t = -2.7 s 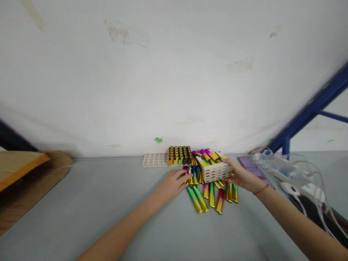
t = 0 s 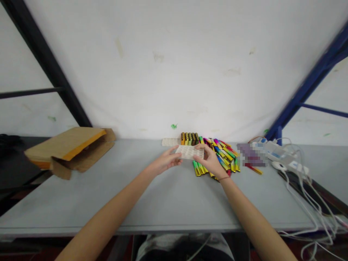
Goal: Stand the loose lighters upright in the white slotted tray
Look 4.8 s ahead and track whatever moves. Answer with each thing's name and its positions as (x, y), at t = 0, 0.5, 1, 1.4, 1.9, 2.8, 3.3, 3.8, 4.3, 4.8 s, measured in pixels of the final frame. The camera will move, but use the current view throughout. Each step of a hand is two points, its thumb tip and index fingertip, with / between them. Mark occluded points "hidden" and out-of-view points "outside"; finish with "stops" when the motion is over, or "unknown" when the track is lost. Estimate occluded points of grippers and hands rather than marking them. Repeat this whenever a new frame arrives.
white slotted tray: (189, 152) (151, 141) (153, 142) (153, 142) (153, 142) (153, 142) (153, 142) (153, 142) (155, 155) (169, 166)
left hand: (181, 152)/(181, 146) (145, 141)/(142, 138) (147, 143)/(145, 140) (170, 158)/(172, 154) (170, 160)/(172, 155) (170, 160)/(172, 155) (170, 160)/(172, 155) (159, 149)/(157, 142) (155, 162)/(155, 160) (167, 169)/(168, 169)
right hand: (196, 156)/(197, 149) (202, 155)/(201, 157) (168, 183)/(167, 176) (168, 181)/(166, 172) (170, 180)/(168, 173) (171, 180)/(168, 173) (171, 181)/(168, 174) (185, 159)/(177, 163) (209, 148)/(200, 153) (254, 165)/(251, 161)

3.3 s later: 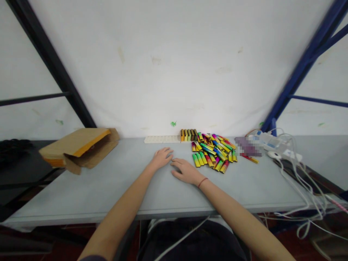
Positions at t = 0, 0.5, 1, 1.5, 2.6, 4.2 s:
white slotted tray: (154, 139) (154, 139) (157, 150) (170, 159) (177, 159) (179, 160)
red and gold lighter: (250, 158) (250, 158) (250, 158) (247, 157) (208, 148) hidden
left hand: (172, 156)/(173, 151) (160, 146)/(158, 140) (157, 157)/(157, 156) (169, 163)/(170, 163) (171, 168)/(169, 152) (171, 170)/(169, 156)
right hand: (173, 172)/(170, 167) (185, 152)/(178, 157) (206, 140)/(199, 145) (250, 155)/(248, 152) (210, 138)/(206, 150) unknown

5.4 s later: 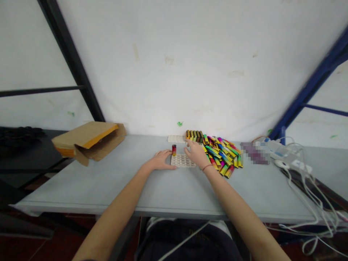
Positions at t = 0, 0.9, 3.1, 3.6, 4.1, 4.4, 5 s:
green and gold lighter: (207, 164) (207, 164) hidden hidden hidden (183, 148) (175, 153)
right hand: (187, 148)/(186, 143) (198, 160)/(200, 159) unknown

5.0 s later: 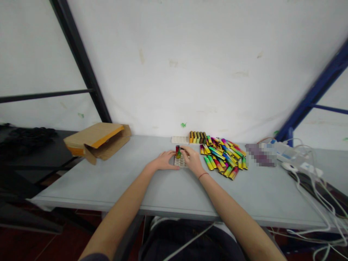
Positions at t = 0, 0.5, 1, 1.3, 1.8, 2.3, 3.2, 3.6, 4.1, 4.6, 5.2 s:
green and gold lighter: (208, 163) (208, 163) (204, 160) (202, 159) (199, 149) (198, 152) (205, 150) (207, 150) (202, 149) (196, 149) (179, 156)
right hand: (182, 151)/(179, 148) (180, 153)/(177, 150) (205, 157)/(207, 157) (203, 160)/(204, 159) (195, 148)/(195, 147) (195, 145)/(196, 152) unknown

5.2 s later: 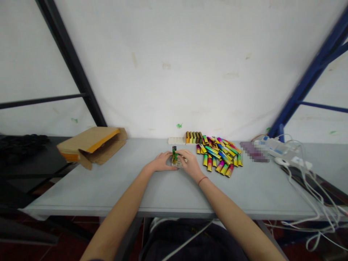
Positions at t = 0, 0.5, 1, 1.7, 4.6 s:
right hand: (179, 157)/(174, 154) (178, 157)/(172, 152) (209, 155)/(209, 156) (205, 160)/(209, 162) unknown

